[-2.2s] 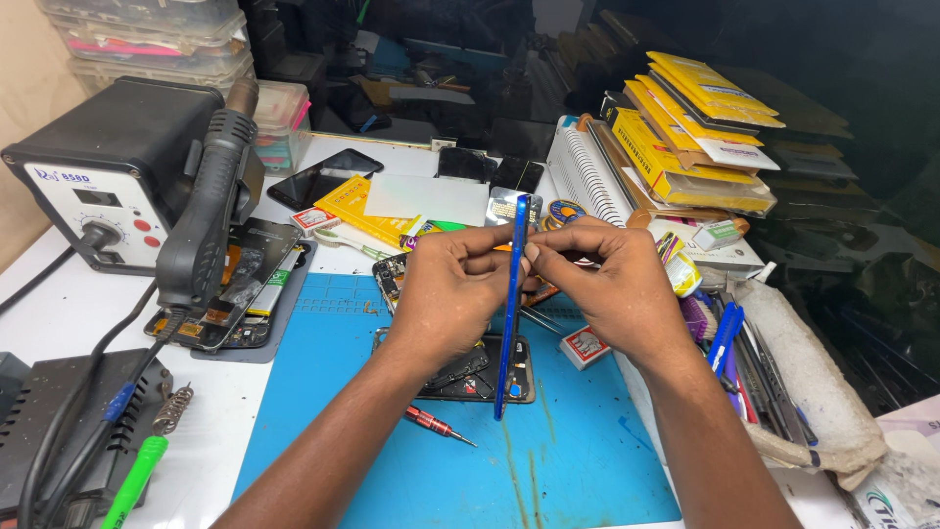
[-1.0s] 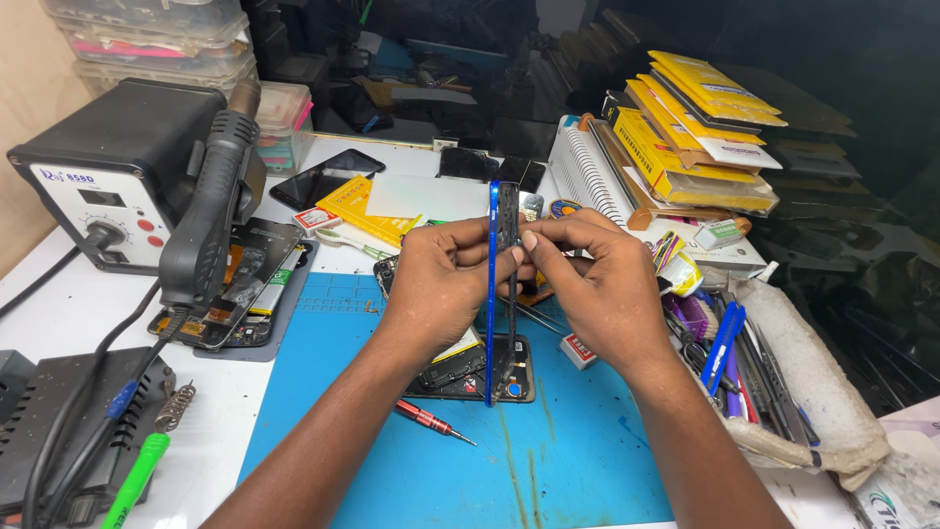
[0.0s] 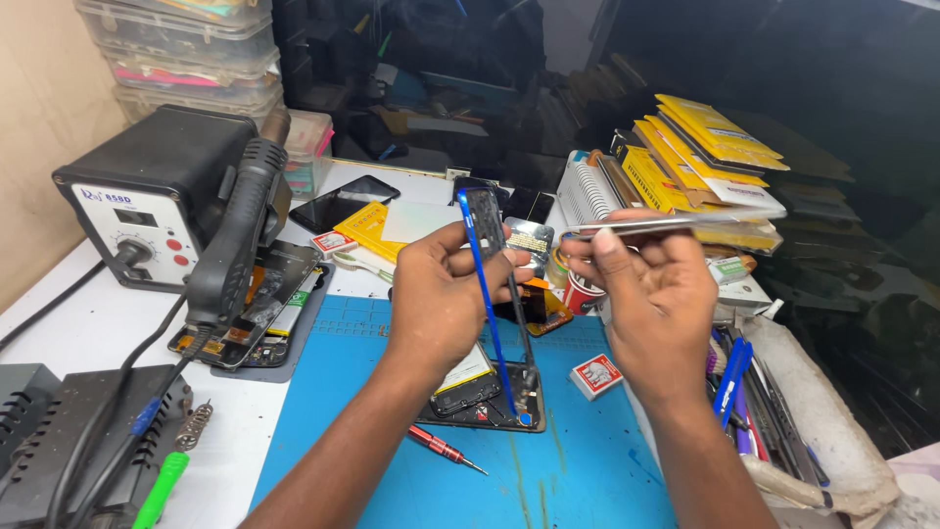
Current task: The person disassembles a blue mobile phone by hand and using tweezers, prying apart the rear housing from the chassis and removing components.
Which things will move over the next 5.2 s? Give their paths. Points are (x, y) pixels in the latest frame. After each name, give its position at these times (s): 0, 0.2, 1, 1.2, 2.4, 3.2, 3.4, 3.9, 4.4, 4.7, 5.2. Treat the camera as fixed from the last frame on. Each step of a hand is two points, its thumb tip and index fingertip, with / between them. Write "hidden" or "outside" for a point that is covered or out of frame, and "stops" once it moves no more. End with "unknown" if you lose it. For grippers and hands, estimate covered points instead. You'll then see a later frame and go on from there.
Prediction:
blue phone frame: (496, 301) (513, 307) (535, 313) (535, 314) (530, 315) (533, 316) (531, 317) (519, 310) stops
metal tweezers: (668, 222) (635, 292) (631, 298) (630, 296) (639, 282) stops
left hand: (509, 253)/(508, 234) (522, 259)/(521, 236) (531, 269)/(527, 241) (533, 270)/(527, 241) (534, 270)/(538, 241) (534, 273)/(538, 241) (533, 271)/(543, 247) stops
right hand: (597, 244)/(598, 223) (574, 266)/(601, 259) (564, 269)/(588, 268) (564, 269)/(591, 270) (569, 260)/(594, 257) stops

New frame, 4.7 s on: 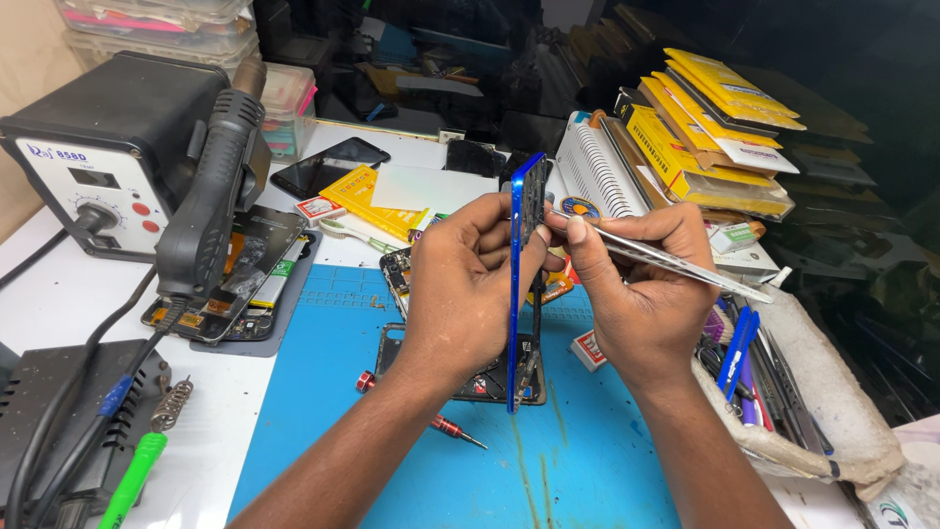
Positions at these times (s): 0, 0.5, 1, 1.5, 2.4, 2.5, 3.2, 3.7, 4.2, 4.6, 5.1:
blue phone frame: (526, 284) (528, 286) (528, 289) (526, 288) (532, 288) (535, 288) (417, 219) (434, 238) (457, 223) (441, 244) (371, 216)
metal tweezers: (661, 260) (662, 257) (665, 259) (664, 249) (665, 246) (667, 246) (506, 278) hidden hidden hidden hidden
phone chassis with screen and battery: (397, 273) (397, 273) (397, 273) (397, 273) (397, 273) (397, 273) (397, 273) (397, 273) (397, 273) (397, 273) (428, 319)
left hand: (546, 233)/(554, 215) (546, 232)/(556, 211) (550, 238)/(559, 212) (550, 237)/(556, 210) (551, 238)/(553, 213) (551, 239)/(553, 216) (442, 179)/(429, 161) (456, 203)/(453, 199) (432, 197)/(449, 195) (396, 125)/(442, 179) (300, 102)/(361, 160)
right hand: (579, 228)/(612, 228) (580, 226)/(615, 226) (585, 230)/(624, 229) (584, 227)/(621, 223) (591, 223)/(622, 221) (587, 223)/(622, 219) (512, 307)/(536, 306) (483, 292)/(477, 320) (502, 283)/(487, 303) (490, 297)/(473, 319) (406, 350)/(474, 289)

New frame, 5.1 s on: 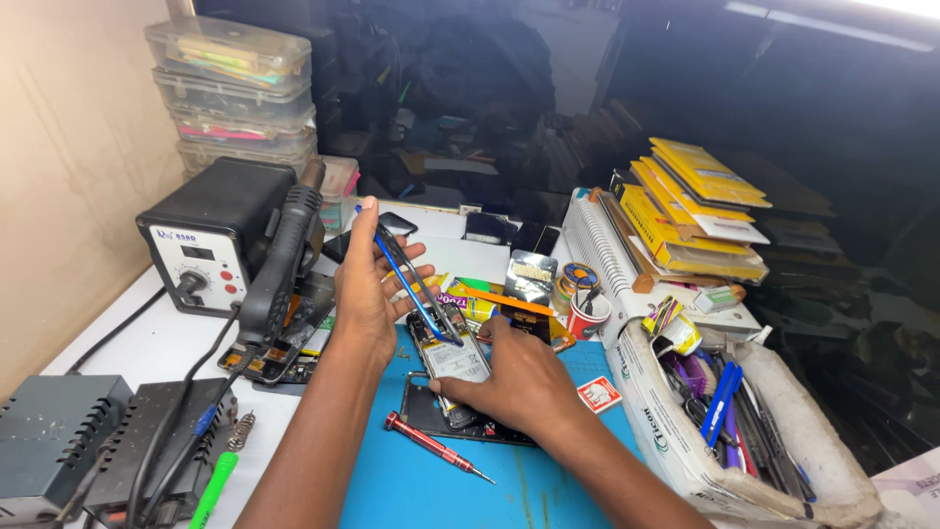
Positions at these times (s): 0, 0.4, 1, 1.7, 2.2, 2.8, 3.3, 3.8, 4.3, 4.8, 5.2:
blue phone frame: (411, 282) (404, 284) (457, 308) (466, 306) (468, 307) (466, 304) (466, 305) (471, 303) (461, 292) (431, 309) (455, 304)
phone chassis with screen and battery: (452, 361) (456, 366) (489, 293) (482, 292) (479, 296) (473, 298) (469, 299) (473, 302) (462, 290) (432, 308) (457, 303)
left hand: (368, 208)/(404, 240) (356, 208)/(401, 242) (435, 230)/(463, 267) (438, 231)/(468, 268) (440, 232)/(467, 275) (438, 234)/(464, 280) (436, 234)/(458, 280) (445, 237)/(461, 282) (407, 223)/(452, 254) (421, 242)/(435, 252) (446, 245)/(463, 225)
right hand: (435, 387)/(490, 339) (449, 363)/(476, 340) (497, 292)/(509, 260) (484, 290)/(495, 258) (476, 297)/(489, 262) (478, 296)/(490, 264) (477, 302)/(485, 269) (486, 295)/(482, 275) (469, 357)/(481, 321) (491, 363)/(456, 304) (523, 347)/(508, 294)

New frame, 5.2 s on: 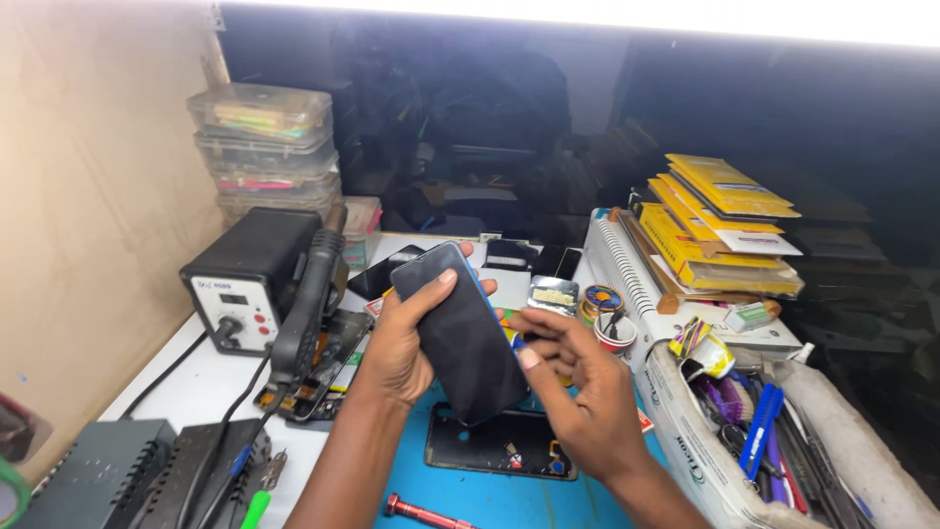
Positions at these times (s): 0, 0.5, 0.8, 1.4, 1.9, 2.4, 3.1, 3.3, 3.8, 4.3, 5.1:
blue phone frame: (460, 332) (460, 339) (466, 344) (492, 359) (496, 364) (500, 355) (499, 363) (500, 362) (510, 345) (519, 334) (578, 291)
phone chassis with screen and battery: (460, 332) (459, 338) (460, 344) (491, 359) (496, 364) (499, 355) (499, 363) (500, 362) (510, 345) (519, 335) (581, 292)
left hand: (447, 276)/(465, 253) (444, 285)/(466, 256) (431, 278)/(460, 265) (498, 297)/(515, 288) (511, 304)/(523, 298) (511, 299)/(519, 294) (513, 299)/(517, 293) (511, 296)/(517, 290) (505, 283)/(513, 271) (507, 288)/(516, 271) (547, 344)/(545, 326)
right hand: (529, 371)/(511, 319) (485, 388)/(489, 349) (484, 395)/(483, 354) (531, 354)/(517, 336) (534, 361)/(530, 344) (522, 358)/(525, 335) (519, 360)/(513, 336) (518, 358)/(515, 335) (523, 350)/(510, 334) (536, 342)/(526, 328) (604, 291)/(586, 276)

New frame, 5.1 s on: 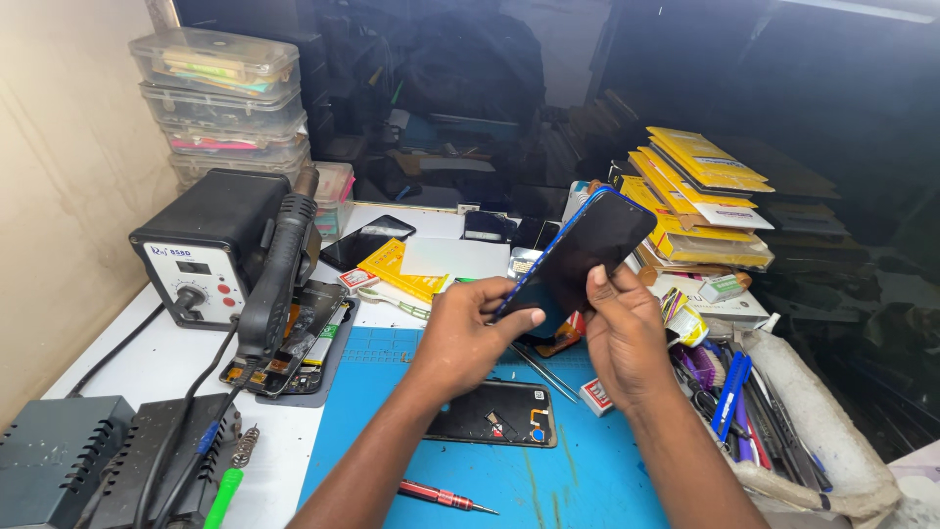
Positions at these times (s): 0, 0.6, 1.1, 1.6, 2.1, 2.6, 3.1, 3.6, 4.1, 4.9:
blue phone frame: (573, 264) (504, 268) (469, 277) (478, 287) (483, 295) (472, 287) (459, 306) (454, 307) (457, 308) (482, 287)
phone chassis with screen and battery: (576, 266) (504, 274) (465, 279) (476, 287) (483, 295) (472, 287) (459, 306) (454, 307) (455, 310) (479, 290)
left hand: (539, 319)/(536, 300) (475, 251)/(508, 263) (489, 258)/(470, 243) (520, 273)/(488, 239) (532, 283)/(482, 248) (520, 271)/(466, 244) (464, 250)/(455, 221) (446, 239)/(447, 224) (433, 232)/(437, 220) (425, 226)/(434, 216)
right hand: (600, 265)/(580, 249) (529, 311)/(551, 298) (525, 317)/(512, 299) (528, 330)/(522, 309) (527, 324)/(532, 307) (527, 322)/(519, 306) (509, 333)/(501, 313) (503, 334)/(497, 316) (505, 332)/(502, 307) (501, 338)/(501, 308)

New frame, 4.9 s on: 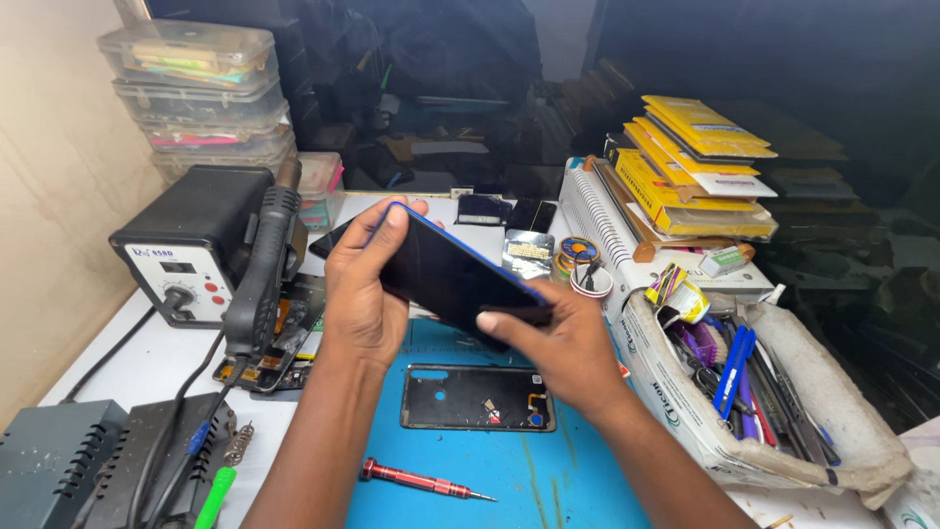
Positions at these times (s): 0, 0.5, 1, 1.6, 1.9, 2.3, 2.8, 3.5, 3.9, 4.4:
blue phone frame: (460, 275) (498, 261) (500, 283) (504, 282) (505, 268) (461, 294) (465, 298) (483, 289) (459, 292) (464, 376)
phone chassis with screen and battery: (457, 278) (497, 267) (499, 289) (504, 288) (503, 272) (460, 294) (463, 298) (480, 291) (455, 292) (456, 377)
left hand: (394, 214)/(404, 202) (459, 250)/(457, 231) (492, 282)/(499, 268) (492, 277)/(494, 263) (481, 254)/(455, 216) (474, 252)/(470, 239) (488, 260)/(484, 244) (470, 245)/(479, 238) (420, 225)/(439, 234) (500, 273)/(519, 290)
right hand: (483, 326)/(483, 295) (539, 284)/(540, 262) (537, 291)/(527, 265) (525, 295)/(530, 257) (529, 290)/(536, 267) (483, 318)/(482, 288) (488, 311)/(485, 292) (501, 295)/(503, 271) (476, 339)/(482, 293) (497, 331)/(482, 285)

